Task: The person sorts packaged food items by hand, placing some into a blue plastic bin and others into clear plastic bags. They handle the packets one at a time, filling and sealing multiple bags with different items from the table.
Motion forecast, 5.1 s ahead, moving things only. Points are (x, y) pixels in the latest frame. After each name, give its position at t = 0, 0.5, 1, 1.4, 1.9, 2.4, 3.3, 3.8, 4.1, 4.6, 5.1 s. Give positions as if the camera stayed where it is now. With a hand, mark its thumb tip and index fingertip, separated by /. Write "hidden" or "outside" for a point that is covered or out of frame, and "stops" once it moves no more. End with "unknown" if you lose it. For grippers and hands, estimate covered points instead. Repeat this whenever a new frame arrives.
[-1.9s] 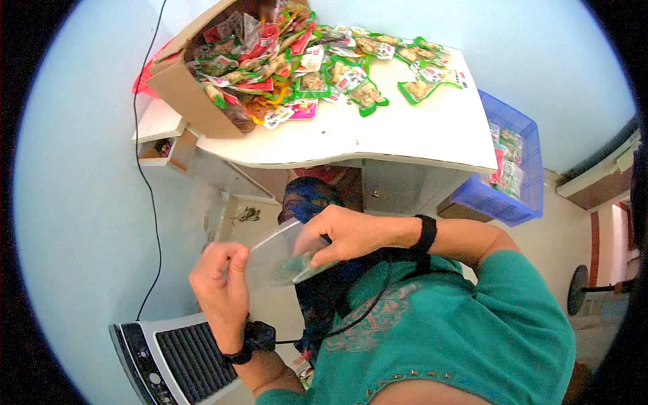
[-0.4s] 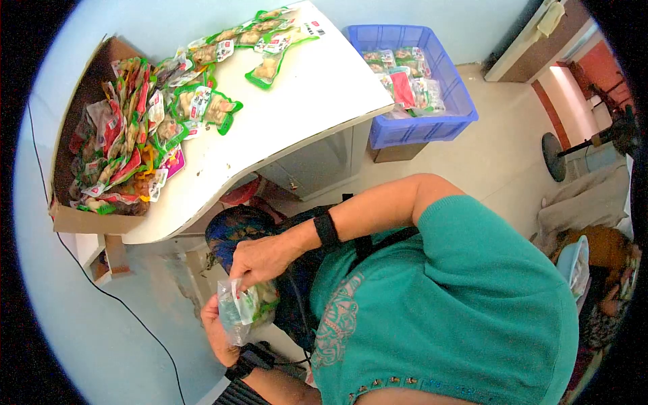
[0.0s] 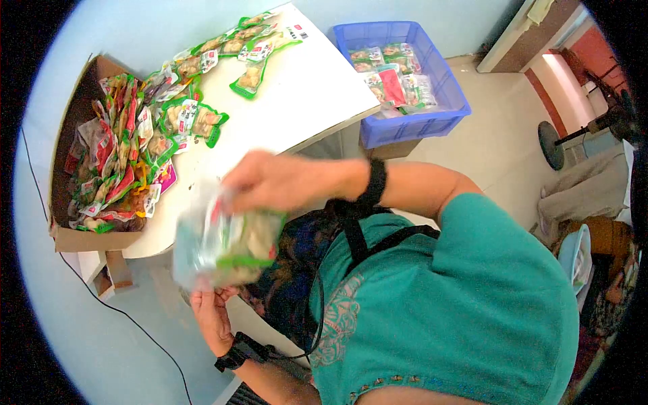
clear zip bag filled with snack packets: (231, 238) (400, 41) (393, 47) (377, 47) (380, 55) (376, 61) (364, 49) (370, 48) hidden hidden hidden
left hand: (210, 282)/(213, 271) (212, 213)/(225, 217) (276, 117)/(268, 125) (278, 119)/(267, 128) (276, 121)/(266, 129) (276, 120)/(267, 129) (275, 120)/(266, 128) (270, 115)/(261, 128) (248, 121)/(244, 137) (148, 199)/(152, 211) (157, 202)/(156, 208)
right hand: (227, 215)/(226, 213) (425, 32)/(419, 31) (407, 44)/(404, 43) (390, 48)/(388, 49) (393, 48)/(390, 52) (383, 59)/(387, 57) (355, 57)/(357, 48) (371, 37)/(376, 34) outside/(308, 4) (94, 153)/(98, 154) (106, 233)/(82, 216)

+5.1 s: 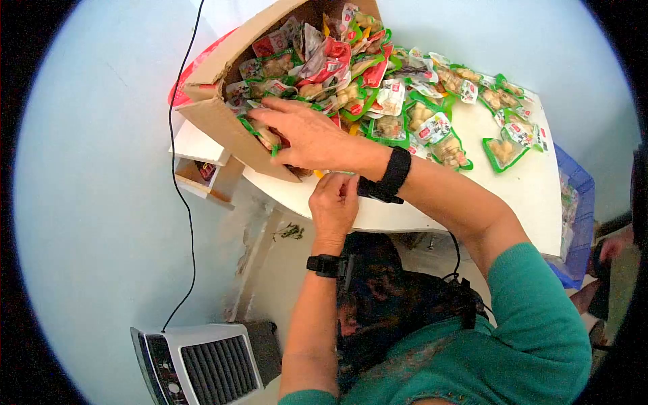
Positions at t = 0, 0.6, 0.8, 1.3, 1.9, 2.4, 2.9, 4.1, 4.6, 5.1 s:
bunch of red and green snack packets: hidden (302, 117) (302, 117) (302, 117) (302, 117) (302, 117) (302, 119) (301, 109) (327, 83) (445, 52)
left hand: (354, 177)/(348, 182) (354, 177)/(347, 180) (352, 178)/(345, 183) (335, 177)/(313, 171) (323, 176)/(308, 150) (322, 185)/(315, 155) (326, 184)/(331, 158) (323, 187)/(306, 149) (324, 188)/(300, 150) (324, 188)/(300, 149)
right hand: (275, 158)/(257, 113) (311, 173)/(326, 166) (305, 167)/(330, 166) (307, 161)/(301, 142) (303, 164)/(291, 152) (296, 153)/(309, 170) (311, 153)/(312, 105) (301, 116)/(302, 100) (329, 94)/(336, 76) (443, 47)/(445, 52)

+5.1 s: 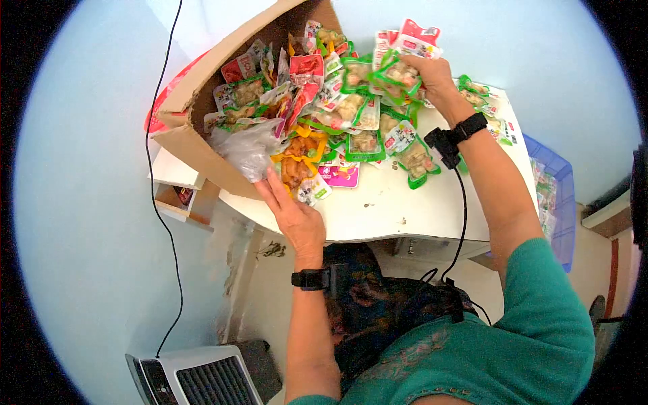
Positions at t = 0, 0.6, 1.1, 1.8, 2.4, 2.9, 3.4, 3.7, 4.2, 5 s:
bunch of red and green snack packets: (403, 61) (437, 94) stops
clear zip bag with red seal line: (249, 147) (249, 147) (249, 147) (250, 149) (262, 138) (418, 119) (458, 146) (439, 142) (439, 143) (407, 176)
bundle of clear plastic bags: (245, 150) (245, 150) (245, 150) (245, 150) (245, 150) (252, 152) (258, 147) (242, 146) (247, 151) (247, 151)
left hand: (294, 203)/(268, 168) (295, 204)/(270, 169) (293, 205)/(267, 172) (295, 205)/(267, 172) (298, 196)/(266, 176) (298, 194)/(270, 180) (285, 154)/(255, 136) (261, 142)/(235, 134) (390, 213)/(366, 162) (319, 205)/(331, 202)
right hand: (402, 55)/(404, 61) (430, 93)/(443, 83) (386, 92)/(388, 76) (278, 127)/(284, 125) (308, 93)/(316, 95) (478, 65)/(470, 66) (487, 89)/(485, 93) (471, 91)/(465, 95) (468, 94)/(455, 97) (445, 102)/(427, 114)

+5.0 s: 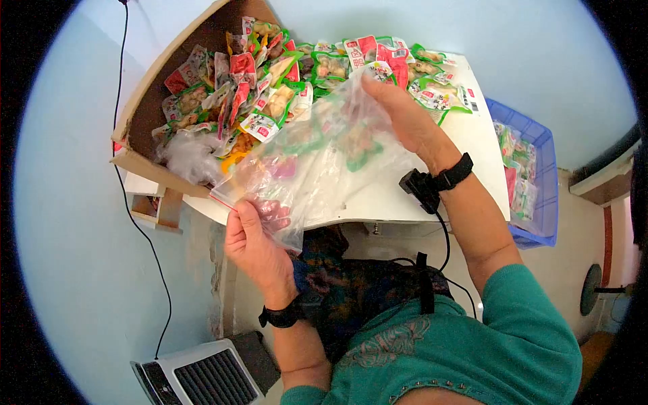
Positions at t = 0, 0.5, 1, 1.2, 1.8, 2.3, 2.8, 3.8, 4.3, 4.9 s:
clear zip bag with red seal line: (309, 167) (287, 174) (303, 178) (306, 175) (316, 174) (303, 185) (268, 220) (287, 276) (294, 270) (296, 267)
left hand: (239, 204)/(254, 199) (225, 218)/(238, 211) (250, 216)/(265, 211) (257, 218)/(266, 208) (275, 222)/(265, 203) (251, 224)/(252, 215) (200, 262)/(206, 248) (290, 284)/(284, 273) (299, 277)/(295, 272) (295, 272)/(291, 269)
right hand: (362, 78)/(347, 94) (350, 122)/(351, 132) (355, 100)/(351, 110) (359, 94)/(354, 100) (361, 94)/(359, 102) (353, 97)/(348, 103) (337, 119)/(337, 129) (306, 269)/(316, 271) (316, 256)/(328, 251) (363, 190)/(354, 163)

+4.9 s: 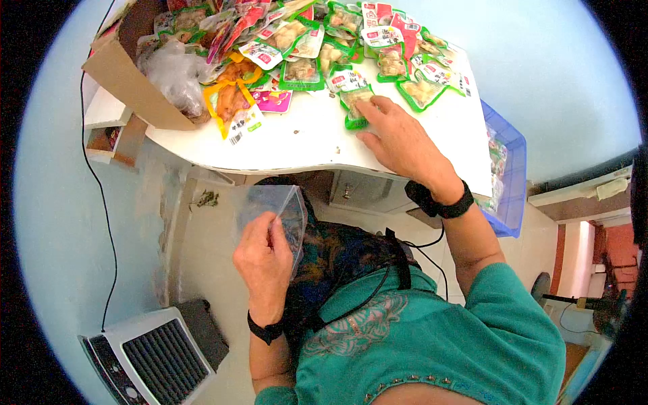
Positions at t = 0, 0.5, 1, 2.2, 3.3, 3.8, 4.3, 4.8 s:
clear zip bag with red seal line: (273, 215) (274, 216) (274, 220) (269, 214) (338, 125) (343, 115) (351, 109) (356, 114)
green-edged snack packet: (354, 99) (359, 125) (362, 132) (326, 227) (361, 132) (365, 122) (343, 123) (317, 113)
left hand: (275, 219)/(271, 215) (270, 227)/(267, 215) (264, 227)/(260, 221) (278, 222)/(274, 214) (388, 181)/(403, 158) (370, 176)/(373, 149) (390, 160)/(394, 137) (403, 171)/(409, 149)
right hand: (366, 135)/(361, 106) (396, 126)/(357, 107) (385, 155)/(368, 113) (345, 221)/(337, 227) (393, 141)/(377, 129) (391, 128)/(376, 116) (374, 131)/(357, 116) (339, 128)/(323, 113)

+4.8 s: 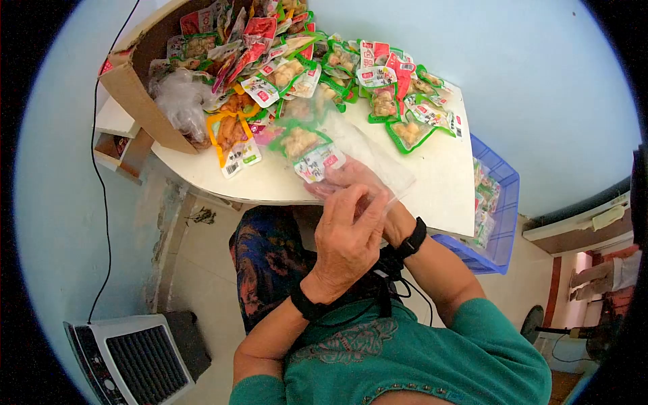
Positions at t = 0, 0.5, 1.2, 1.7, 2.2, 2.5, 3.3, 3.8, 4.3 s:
clear zip bag with red seal line: (339, 157) (341, 160) (338, 161) (348, 163) (351, 168) (350, 171) (347, 177) stops
green-edged snack packet: (414, 128) (414, 128) (414, 128) (414, 128) (414, 128) (414, 128) (420, 141) (434, 149) (431, 149)
left hand: (378, 212)/(384, 192) (380, 215)/(384, 196) (372, 209)/(376, 192) (374, 208)/(378, 191) (376, 217)/(384, 201) (375, 225)/(381, 204) (360, 226)/(366, 208) stops
right hand: (323, 169)/(312, 153) (311, 175)/(312, 170) (350, 178)/(329, 170) (357, 181)/(340, 174) (456, 135)/(449, 117) (425, 113)/(427, 92) (435, 130)/(434, 122) (464, 169)/(446, 162) (437, 163)/(441, 145)

